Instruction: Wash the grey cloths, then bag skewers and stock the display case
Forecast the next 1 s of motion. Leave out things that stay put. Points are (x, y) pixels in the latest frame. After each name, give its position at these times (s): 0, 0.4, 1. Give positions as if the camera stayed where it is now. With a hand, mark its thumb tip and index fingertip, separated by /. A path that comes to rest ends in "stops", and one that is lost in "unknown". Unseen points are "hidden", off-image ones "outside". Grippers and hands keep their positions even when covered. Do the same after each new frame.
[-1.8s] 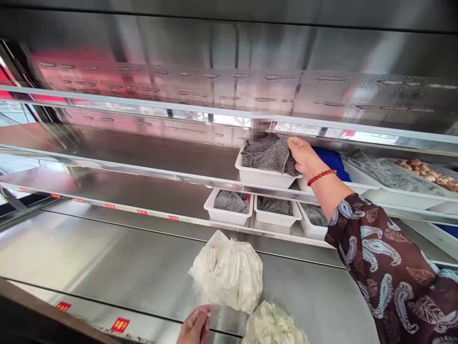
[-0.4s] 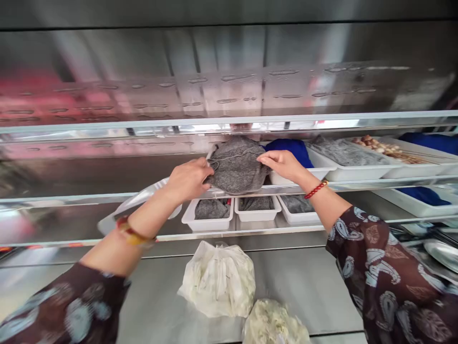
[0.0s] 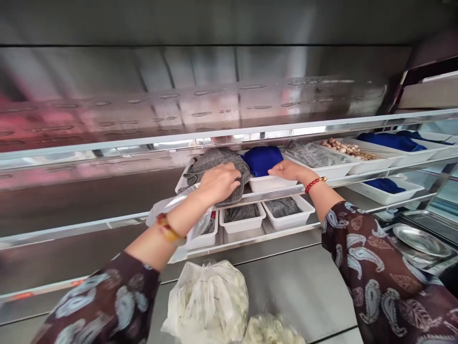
grey cloth: (218, 170) (216, 159) (216, 159)
white plastic bag: (170, 216) (194, 187) (190, 192)
left hand: (238, 181)/(239, 179) (257, 177)/(263, 174) (256, 160)/(258, 161)
right hand: (269, 171)/(272, 177) (269, 165)/(269, 177) (276, 164)/(274, 161)

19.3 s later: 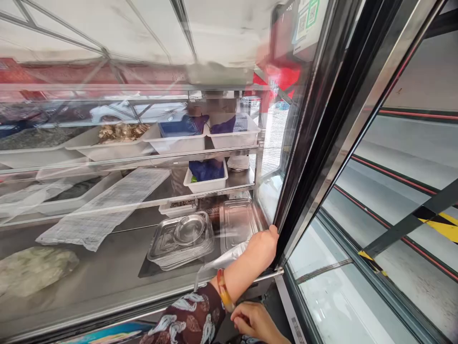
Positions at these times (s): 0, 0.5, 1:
black-framed sliding glass door: (143, 162) (162, 190) (162, 190)
white plastic bag: (222, 265) (213, 297) hidden
left hand: (277, 237)/(276, 238) (265, 274)/(261, 256) outside

